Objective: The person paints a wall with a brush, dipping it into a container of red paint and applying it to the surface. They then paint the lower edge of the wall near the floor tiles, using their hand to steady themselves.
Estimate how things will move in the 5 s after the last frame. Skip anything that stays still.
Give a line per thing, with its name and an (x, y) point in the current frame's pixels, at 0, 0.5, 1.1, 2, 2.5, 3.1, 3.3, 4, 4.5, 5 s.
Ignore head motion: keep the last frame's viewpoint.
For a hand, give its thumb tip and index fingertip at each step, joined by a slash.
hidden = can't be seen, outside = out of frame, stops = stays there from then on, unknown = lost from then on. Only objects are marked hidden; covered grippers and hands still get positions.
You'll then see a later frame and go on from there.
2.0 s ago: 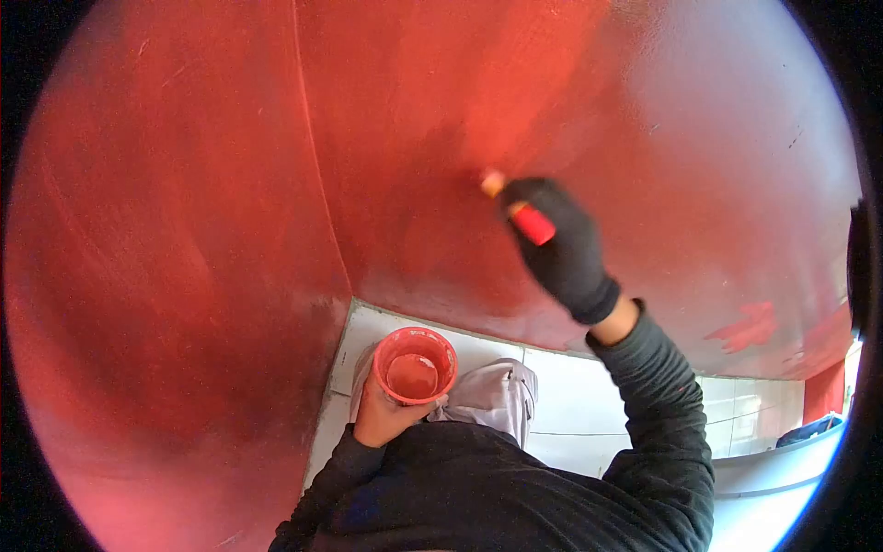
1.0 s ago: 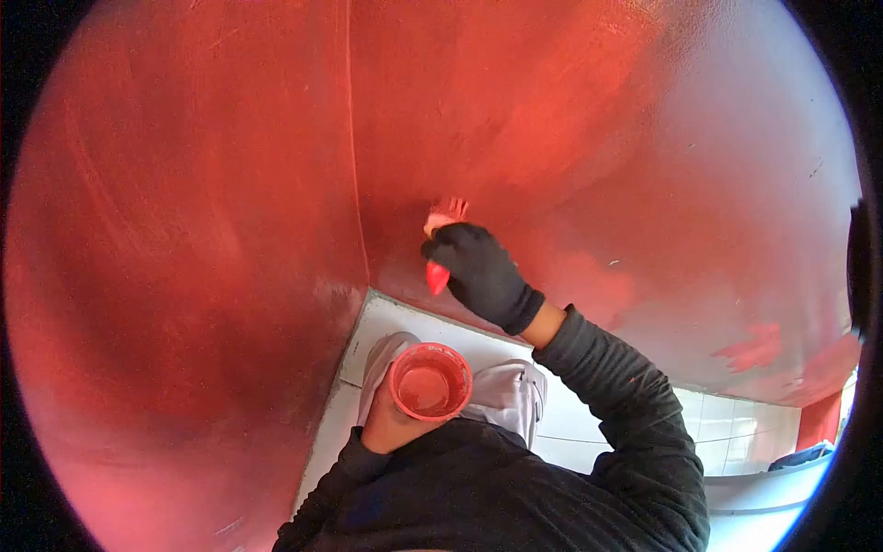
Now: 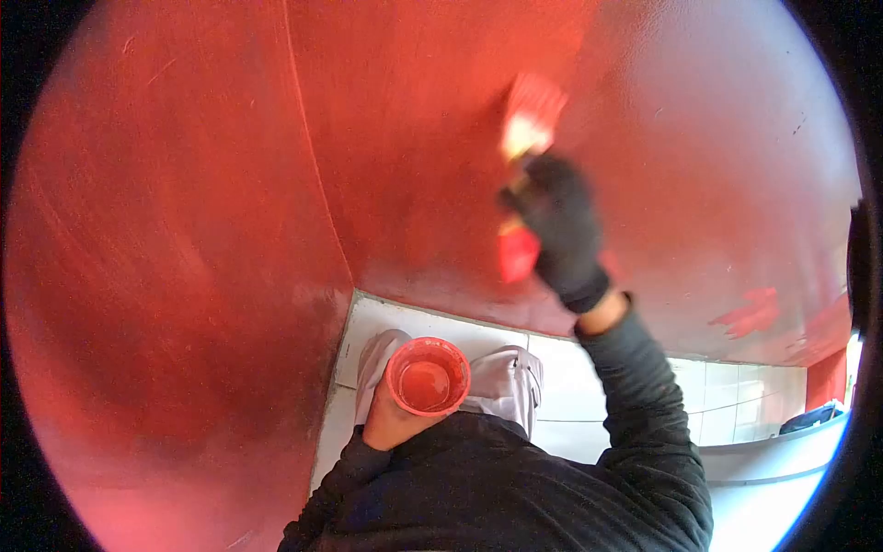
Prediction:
paintbrush with red-tipped wooden handle: (523, 163) (541, 209) (495, 226) (503, 304) (500, 300) (528, 290) (558, 270) (554, 240) (499, 256) (515, 229)
red plastic paint cup: hidden hidden (437, 368) (461, 335) (464, 333) (471, 318) (475, 309) (455, 326) (439, 349) (435, 355)
right hand: (509, 212)/(508, 187) (535, 220)/(530, 192) (491, 274)/(482, 257) (502, 296)/(506, 293) (490, 299)/(497, 294) (570, 269)/(552, 274) (597, 266)/(575, 263) (546, 258)/(557, 238) (496, 292)/(487, 276) (513, 265)/(502, 245)

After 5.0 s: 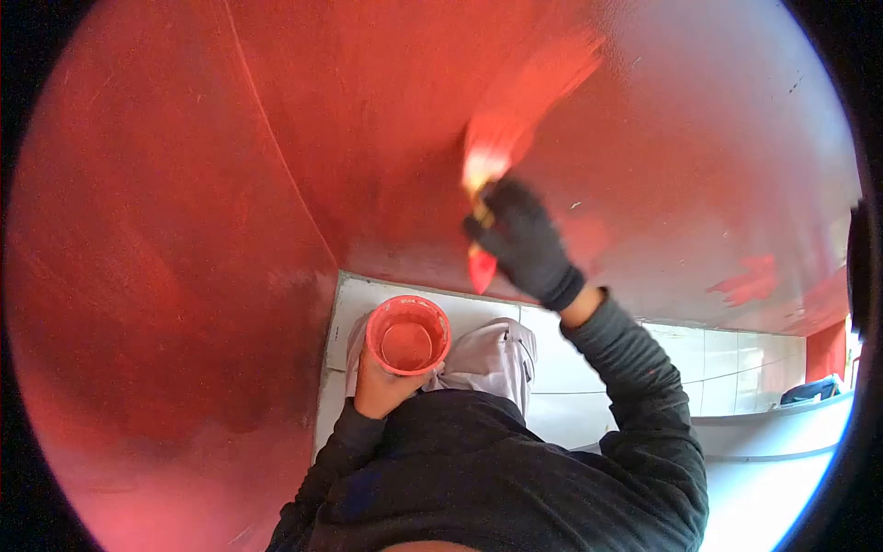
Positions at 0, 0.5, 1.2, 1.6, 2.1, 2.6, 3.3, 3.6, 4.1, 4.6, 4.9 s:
paintbrush with red-tipped wooden handle: (480, 197) (471, 204) (483, 250) (598, 145) (497, 202) (471, 210) (498, 248) (611, 154) (683, 112) (543, 159) (528, 168)
red plastic paint cup: (408, 335) (404, 336) (383, 340) (383, 339) (387, 340) (382, 340) (395, 340) (394, 336) (394, 358) (394, 365) (414, 362)
left hand: (438, 366)/(404, 317) (434, 367)/(404, 323) (417, 371)/(392, 331) (404, 363)/(393, 342) (410, 366)/(393, 338) (408, 365)/(392, 339) (426, 371)/(402, 334) (426, 370)/(403, 331) (424, 390)/(401, 352) (420, 397)/(392, 350) (441, 396)/(409, 343)
right hand: (481, 236)/(465, 215) (471, 238)/(461, 218) (484, 281)/(472, 268) (585, 188)/(586, 162) (506, 233)/(492, 218) (477, 254)/(461, 239) (499, 272)/(493, 258) (594, 199)/(596, 175) (660, 143)/(664, 128) (543, 179)/(541, 167) (524, 195)/(521, 187)

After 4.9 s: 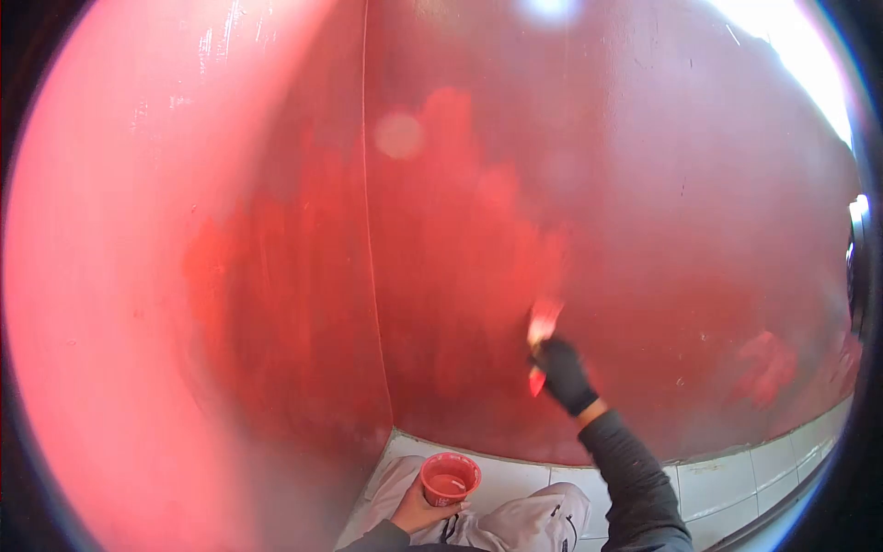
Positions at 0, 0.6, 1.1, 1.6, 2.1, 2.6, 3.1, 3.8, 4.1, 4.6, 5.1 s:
paintbrush with red-tipped wooden handle: (539, 342) (567, 428) (560, 431) (576, 418) (579, 418) (582, 414) (574, 415) (599, 414) (584, 421) (532, 441) (521, 445)
red plastic paint cup: (450, 479) (480, 474) (480, 477) (485, 469) (480, 474) (492, 464) (490, 457) (500, 449) (494, 456) (504, 465) (504, 467)
left hand: (469, 506)/(447, 466) (493, 501)/(475, 463) (495, 507)/(480, 462) (501, 502)/(481, 460) (492, 505)/(486, 474) (506, 490)/(501, 467) (501, 480)/(495, 457) (507, 470)/(500, 444) (503, 477)/(490, 447) (509, 485)/(498, 453) (509, 487)/(499, 455)
right hand: (538, 362)/(535, 357) (563, 429)/(569, 425) (560, 430)/(565, 431) (587, 414)/(586, 413) (598, 411)/(585, 419) (599, 407)/(591, 411) (591, 404)/(587, 406) (603, 420)/(614, 411) (586, 434)/(597, 414) (532, 437)/(538, 431) (515, 443)/(522, 439)

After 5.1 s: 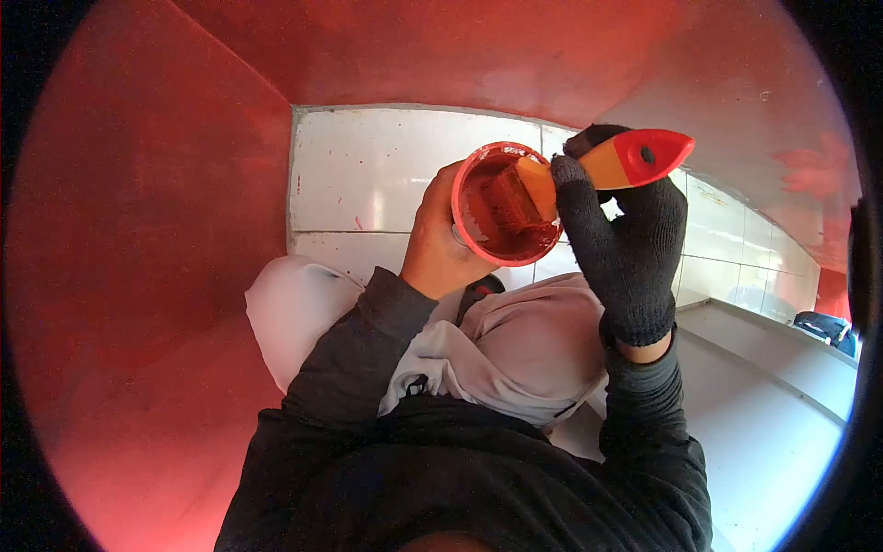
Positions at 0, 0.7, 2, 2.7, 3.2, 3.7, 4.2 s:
paintbrush with red-tipped wooden handle: (573, 175) (579, 156) (531, 172) (593, 165) (625, 160) (615, 156) (611, 152)
red plastic paint cup: (506, 204) (493, 193) (476, 164) (487, 160) stops
left hand: (522, 249)/(486, 163) (515, 237)/(476, 155) (492, 191)/(479, 151) (501, 185)/(491, 147) (481, 226)/(446, 166) stops
right hand: (556, 169)/(573, 152) (627, 125)/(615, 127) (559, 175)/(544, 173) (601, 180)/(599, 175) (628, 171)/(630, 168) (613, 160)/(615, 158) (610, 155)/(611, 155)

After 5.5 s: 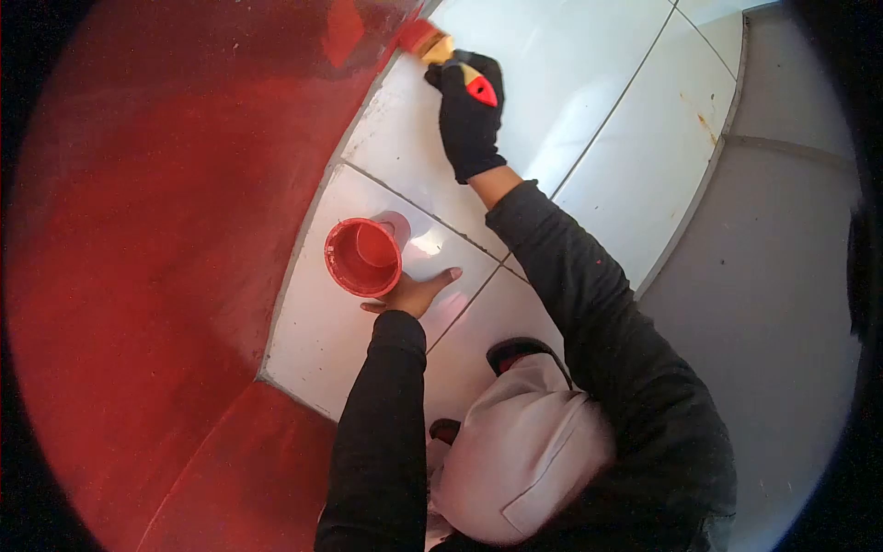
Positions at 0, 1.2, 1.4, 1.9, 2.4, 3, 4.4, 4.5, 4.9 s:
paintbrush with red-tipped wooden handle: (447, 58) (383, 85) (407, 76) (402, 73) (359, 96) (407, 61) (394, 83) (348, 65) (403, 114)
right hand: (447, 70)/(450, 65) (389, 90)/(392, 80) (423, 86)/(425, 75) (429, 91)/(425, 78) (375, 111)/(378, 94) (425, 69)/(423, 57) (402, 92)/(405, 80) (361, 76)/(366, 56) (412, 117)/(411, 111)

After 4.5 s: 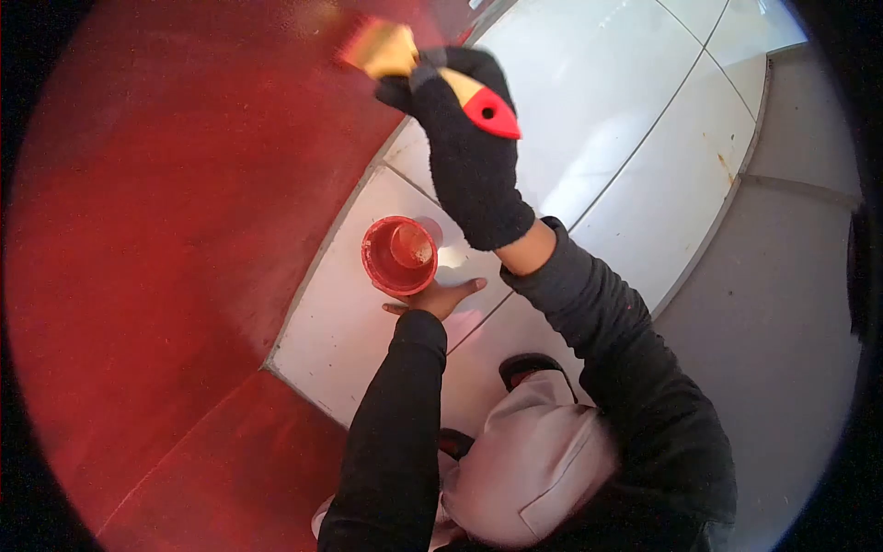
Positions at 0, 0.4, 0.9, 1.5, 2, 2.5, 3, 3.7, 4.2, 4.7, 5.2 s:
paintbrush with red-tipped wooden handle: (422, 72) (454, 126) (576, 55) (512, 4) (546, 46) (564, 64) (359, 265) (369, 257) (440, 211) (448, 214) (554, 43)
small peeled paint flake: outside outside outside outside (502, 27) (522, 52) stops
left hand: (480, 283)/(416, 261) (482, 283)/(406, 266) (482, 285)/(399, 254) (482, 287)/(408, 256) (483, 287)/(411, 255) (482, 286)/(406, 255) (480, 288)/(386, 260) (480, 285)/(384, 259) (477, 288)/(381, 260) (481, 285)/(404, 251) (485, 282)/(401, 268)
right hand: (435, 83)/(438, 67) (462, 130)/(460, 124) (592, 14)/(563, 22) outside (528, 51)/(534, 45) (528, 16)/(534, 36) (331, 252)/(353, 245) (343, 250)/(365, 244) (465, 136)/(453, 179) (477, 170)/(467, 189) (576, 48)/(565, 44)

